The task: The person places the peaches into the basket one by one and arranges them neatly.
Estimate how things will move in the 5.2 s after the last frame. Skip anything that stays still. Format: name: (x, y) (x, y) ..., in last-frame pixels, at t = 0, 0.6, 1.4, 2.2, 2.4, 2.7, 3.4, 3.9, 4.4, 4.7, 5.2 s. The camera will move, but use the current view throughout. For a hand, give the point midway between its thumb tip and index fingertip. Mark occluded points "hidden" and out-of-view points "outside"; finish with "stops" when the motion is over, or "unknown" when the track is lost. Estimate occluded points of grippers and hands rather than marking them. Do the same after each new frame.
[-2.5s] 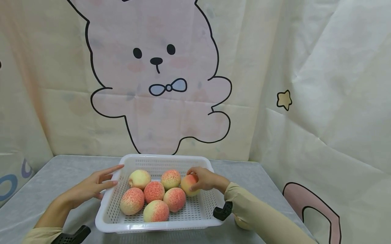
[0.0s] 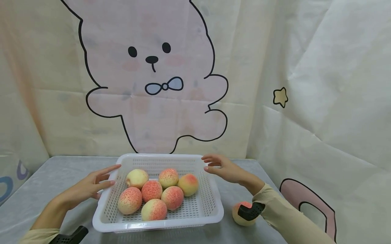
pink and yellow speckled peach: (243, 213) (243, 213) (243, 213) (244, 214) (244, 213) (244, 214) (239, 194) (232, 184) (220, 184) (213, 186) (198, 192)
right hand: (205, 165) (219, 171) (236, 186) (243, 207) (243, 209) (244, 210) (239, 191) (233, 182) (221, 181) (213, 183) (198, 190)

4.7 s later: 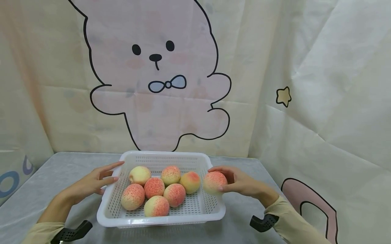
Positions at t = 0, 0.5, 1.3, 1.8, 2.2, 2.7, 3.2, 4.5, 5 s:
pink and yellow speckled peach: (215, 184) (200, 190) (190, 201) (190, 205) stops
right hand: (215, 182) (200, 188) (190, 201) (189, 206) (191, 209) (189, 208) (188, 198) (197, 169) (206, 160)

